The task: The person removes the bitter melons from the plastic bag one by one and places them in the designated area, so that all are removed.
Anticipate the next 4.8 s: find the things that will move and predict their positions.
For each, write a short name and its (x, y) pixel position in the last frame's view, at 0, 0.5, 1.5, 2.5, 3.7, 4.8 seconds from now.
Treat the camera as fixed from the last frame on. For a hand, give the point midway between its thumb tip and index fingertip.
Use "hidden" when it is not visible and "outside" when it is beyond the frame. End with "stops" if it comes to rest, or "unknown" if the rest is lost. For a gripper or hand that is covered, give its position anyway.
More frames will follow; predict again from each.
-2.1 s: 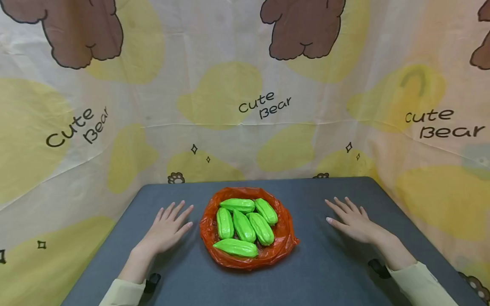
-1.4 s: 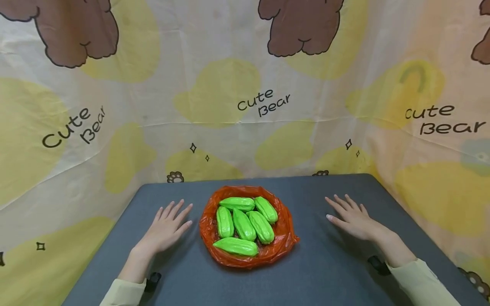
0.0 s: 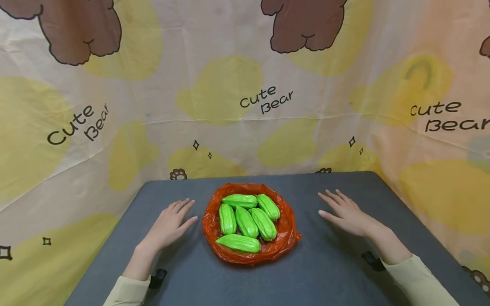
left hand: (192, 212) (193, 212) (200, 217) (203, 222) stops
right hand: (318, 204) (306, 204) (284, 208) (266, 214) (263, 222) (263, 224)

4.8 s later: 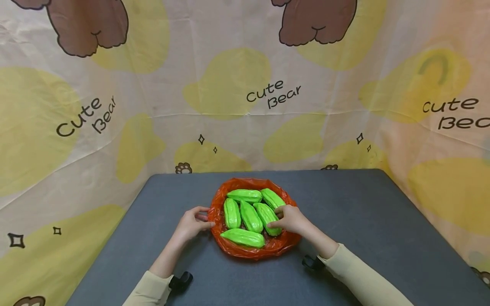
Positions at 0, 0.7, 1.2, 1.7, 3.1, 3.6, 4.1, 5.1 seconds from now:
green bitter melon: (269, 219) (269, 219) (269, 216) (270, 212) (287, 203) (296, 201) (305, 198) (319, 198)
right hand: (268, 220) (267, 219) (268, 217) (269, 213) (287, 204) (297, 202) (306, 200) (320, 200)

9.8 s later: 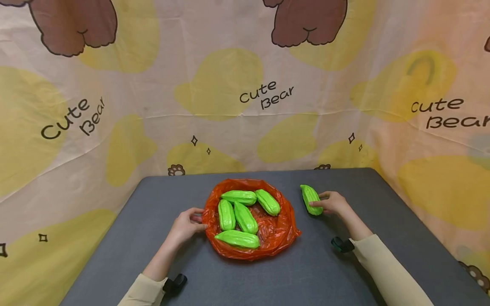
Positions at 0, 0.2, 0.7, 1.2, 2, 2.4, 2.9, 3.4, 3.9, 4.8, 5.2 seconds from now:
right hand: (313, 201) (314, 201) (314, 203) (313, 203) (312, 203) (311, 204) (311, 203) (317, 194) (315, 187) (300, 182) (293, 181)

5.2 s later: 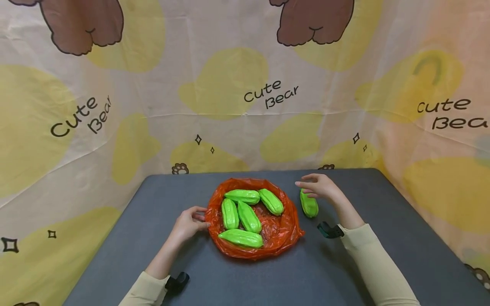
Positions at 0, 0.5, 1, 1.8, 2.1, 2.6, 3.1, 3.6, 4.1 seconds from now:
right hand: (297, 181) (288, 181) (280, 184) (273, 187) (272, 189) (272, 192) (270, 194) (269, 197) (269, 199)

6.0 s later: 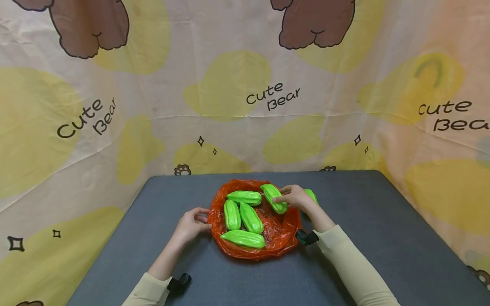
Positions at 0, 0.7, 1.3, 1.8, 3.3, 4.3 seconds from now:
green bitter melon: (274, 199) (279, 197) (283, 195) (287, 195) (306, 195) (323, 197)
right hand: (273, 196) (278, 195) (282, 193) (287, 192) (306, 193) (323, 195)

